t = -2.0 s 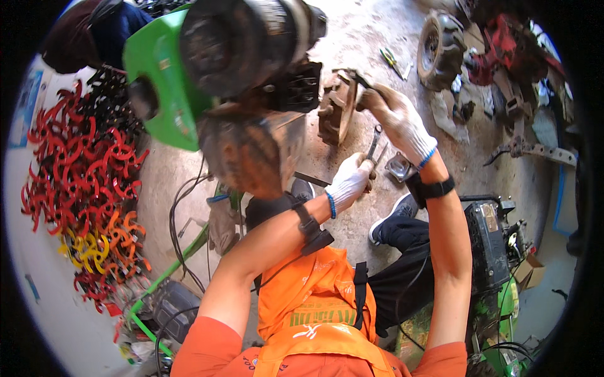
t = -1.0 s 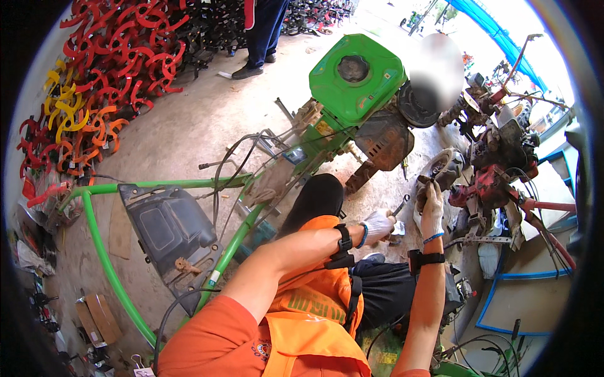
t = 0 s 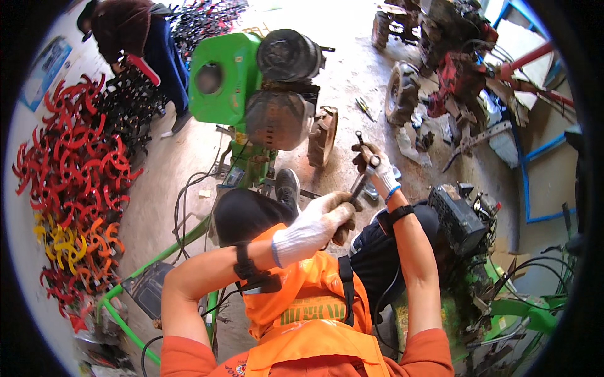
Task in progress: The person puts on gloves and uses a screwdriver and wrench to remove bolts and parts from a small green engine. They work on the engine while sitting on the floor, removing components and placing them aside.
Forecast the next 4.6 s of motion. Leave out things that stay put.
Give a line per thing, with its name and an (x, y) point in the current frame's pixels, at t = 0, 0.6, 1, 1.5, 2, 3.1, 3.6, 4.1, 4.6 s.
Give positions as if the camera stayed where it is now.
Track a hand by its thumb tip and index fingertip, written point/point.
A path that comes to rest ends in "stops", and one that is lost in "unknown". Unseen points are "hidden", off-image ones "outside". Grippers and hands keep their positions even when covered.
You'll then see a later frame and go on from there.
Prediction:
large ring wrench: (359, 187) (363, 168) (368, 165) (370, 169) (371, 169) (363, 166) (367, 170) (361, 166) (361, 167)
small dark wrench: (362, 145) (327, 141) (315, 127) (307, 127) hidden (312, 118) (319, 108) (326, 99) (314, 115)
left hand: (353, 205)/(359, 209) (358, 180)/(360, 186) (364, 174)/(368, 181) (363, 176)/(368, 186) (363, 179)/(368, 187) (358, 172)/(361, 182) (361, 176)/(365, 186) (358, 172)/(361, 182) (357, 173)/(362, 182)
right hand: (361, 148)/(354, 149) (335, 149)/(329, 147) (322, 131)/(316, 132) (307, 129)/(299, 135) (297, 132)/(286, 137) (315, 118)/(308, 123) (302, 121)/(294, 132) (330, 95)/(328, 107) (317, 114)/(309, 133)

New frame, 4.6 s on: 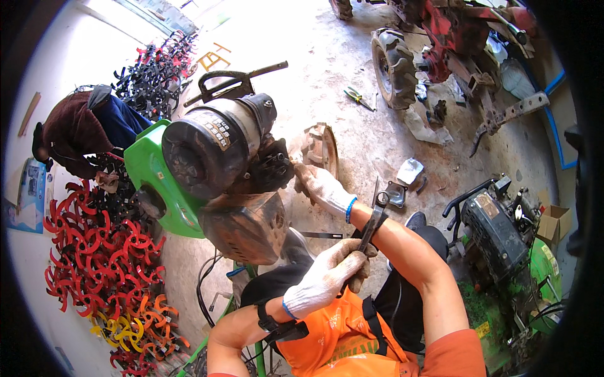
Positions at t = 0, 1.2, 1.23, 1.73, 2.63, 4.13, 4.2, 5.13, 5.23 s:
small dark wrench: (294, 164) (301, 138) (304, 134) (296, 169) (298, 176) (297, 174) (297, 173) (309, 171) (307, 173)
right hand: (297, 165)/(298, 186) (306, 139)/(306, 140) (310, 134)/(310, 136) (301, 172)/(298, 181) (295, 184)/(291, 193) (281, 165)/(287, 155) (280, 167)/(287, 158) (310, 180)/(310, 192) (311, 183)/(310, 195)

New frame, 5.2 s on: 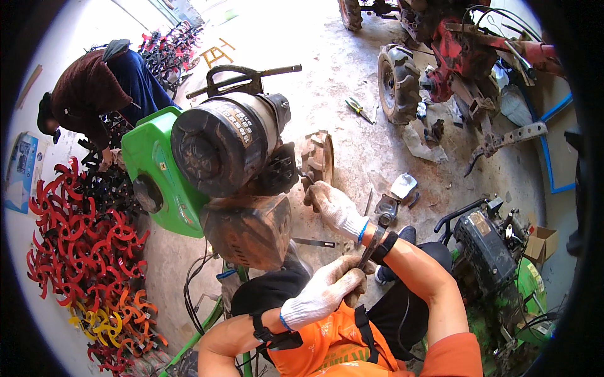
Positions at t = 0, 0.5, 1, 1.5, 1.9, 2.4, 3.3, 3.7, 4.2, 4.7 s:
large ring wrench: (368, 253) (365, 252) (316, 217) (291, 203) (289, 203) (291, 202) (294, 201) (288, 207) (296, 197) (310, 181)
small dark wrench: (309, 179) (301, 173) (334, 158) (300, 165) (299, 163) (302, 155) (298, 163) (303, 160) (297, 161) (322, 147)
left hand: (361, 270)/(370, 269) (359, 268)/(365, 266) (324, 231)/(324, 220) (297, 211)/(295, 201) (297, 214)/(298, 207) (318, 196)/(322, 187) (311, 219)/(314, 218) (296, 223)/(301, 220) (314, 210)/(318, 208) (343, 188)/(338, 181)
right hand: (313, 189)/(309, 201) (306, 174)/(303, 178) (324, 166)/(318, 173) (289, 186)/(284, 178) (288, 184)/(283, 179) (296, 175)/(293, 165) (290, 181)/(286, 169) (289, 178)/(286, 165) (286, 179)/(284, 167) (309, 165)/(304, 153)

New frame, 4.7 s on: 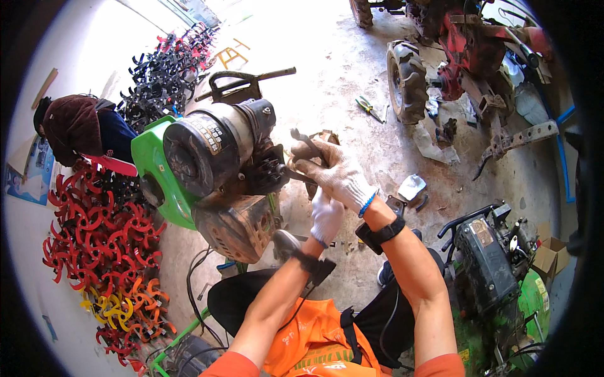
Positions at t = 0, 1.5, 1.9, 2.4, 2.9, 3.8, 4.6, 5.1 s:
large ring wrench: (308, 181) hidden (285, 205) (274, 204) (277, 204) (281, 204) (296, 224) (306, 236)
small dark wrench: (313, 148) (297, 161) (285, 166) (285, 161) (292, 165) (287, 162) (295, 161) (300, 139)
left hand: (340, 188)/(336, 182) (338, 173)/(341, 171) (294, 224)/(296, 221) (274, 231)/(275, 235) (340, 184)/(338, 174) (277, 231)/(274, 218) (332, 176)/(337, 168) (326, 233)/(329, 231)
right hand: (299, 166)/(296, 154) (287, 177)/(281, 158) (278, 182)/(277, 162) (278, 172)/(276, 159) (285, 176)/(281, 159) (274, 179)/(275, 160) (282, 168)/(283, 152) (283, 161)/(289, 156)

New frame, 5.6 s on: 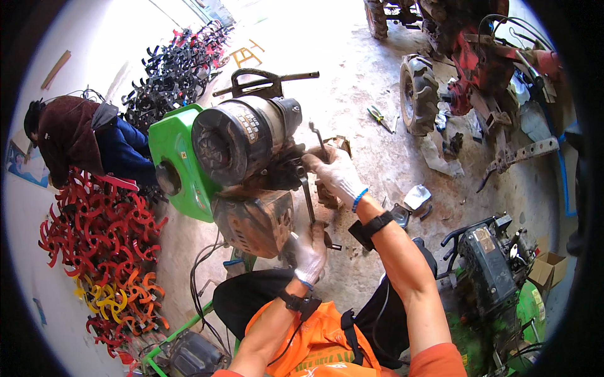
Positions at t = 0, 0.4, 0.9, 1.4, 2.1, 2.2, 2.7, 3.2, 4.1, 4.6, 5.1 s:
large ring wrench: (311, 208) (294, 203) (292, 201) (294, 202) (297, 204) (296, 204) (302, 209) (307, 215) (319, 206) (326, 202) (295, 210)
small dark wrench: (321, 143) (316, 157) (319, 152) (312, 159) (315, 157) (315, 157) (314, 158) (318, 174) (312, 168) (323, 162) (319, 160)
left hand: (318, 225)/(324, 227) (292, 228)/(294, 222) (294, 232)/(303, 238) (358, 171)/(359, 170) (296, 233)/(302, 238) (294, 236)/(304, 240) (352, 184)/(353, 183) (315, 238)/(318, 246) (348, 202)/(350, 199) (343, 210)/(342, 206) (289, 240)/(293, 240)
right hand: (304, 161)/(305, 158) (294, 175)/(295, 160) (296, 174)/(299, 161) (305, 174)/(306, 158) (297, 175)/(298, 161) (297, 175)/(298, 161) (307, 175)/(301, 159) (304, 189)/(300, 173) (303, 183)/(299, 170) (309, 185)/(305, 174) (296, 182)/(299, 170)

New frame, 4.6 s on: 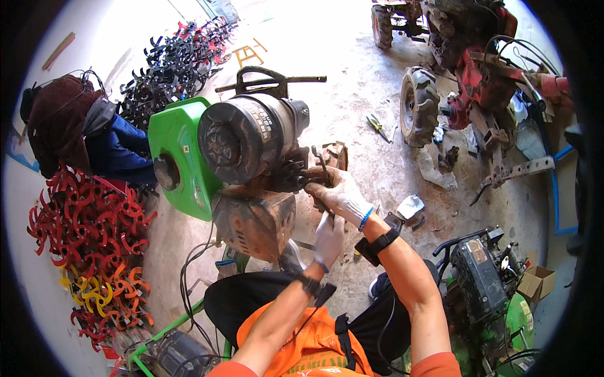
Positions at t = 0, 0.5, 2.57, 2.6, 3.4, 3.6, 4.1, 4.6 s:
large ring wrench: (322, 206) (292, 213) hidden hidden (291, 210) (284, 207) (285, 210) (286, 214)
small dark wrench: (324, 167) (321, 164) (313, 169) (313, 169) (308, 168) (306, 177) (313, 177) (307, 179)
left hand: (339, 216)/(338, 211) (284, 243)/(287, 243) (345, 204)/(344, 201) (343, 206)/(342, 204) (288, 239)/(287, 241) (281, 241)/(275, 235) (338, 226)/(333, 217) (274, 244)/(279, 247)
right hand: (309, 189)/(304, 177) (296, 185)/(299, 173) (303, 192)/(304, 170) (302, 191)/(303, 169) (296, 182)/(298, 176) (293, 194)/(296, 178) (300, 194)/(302, 176) (291, 195)/(294, 180)

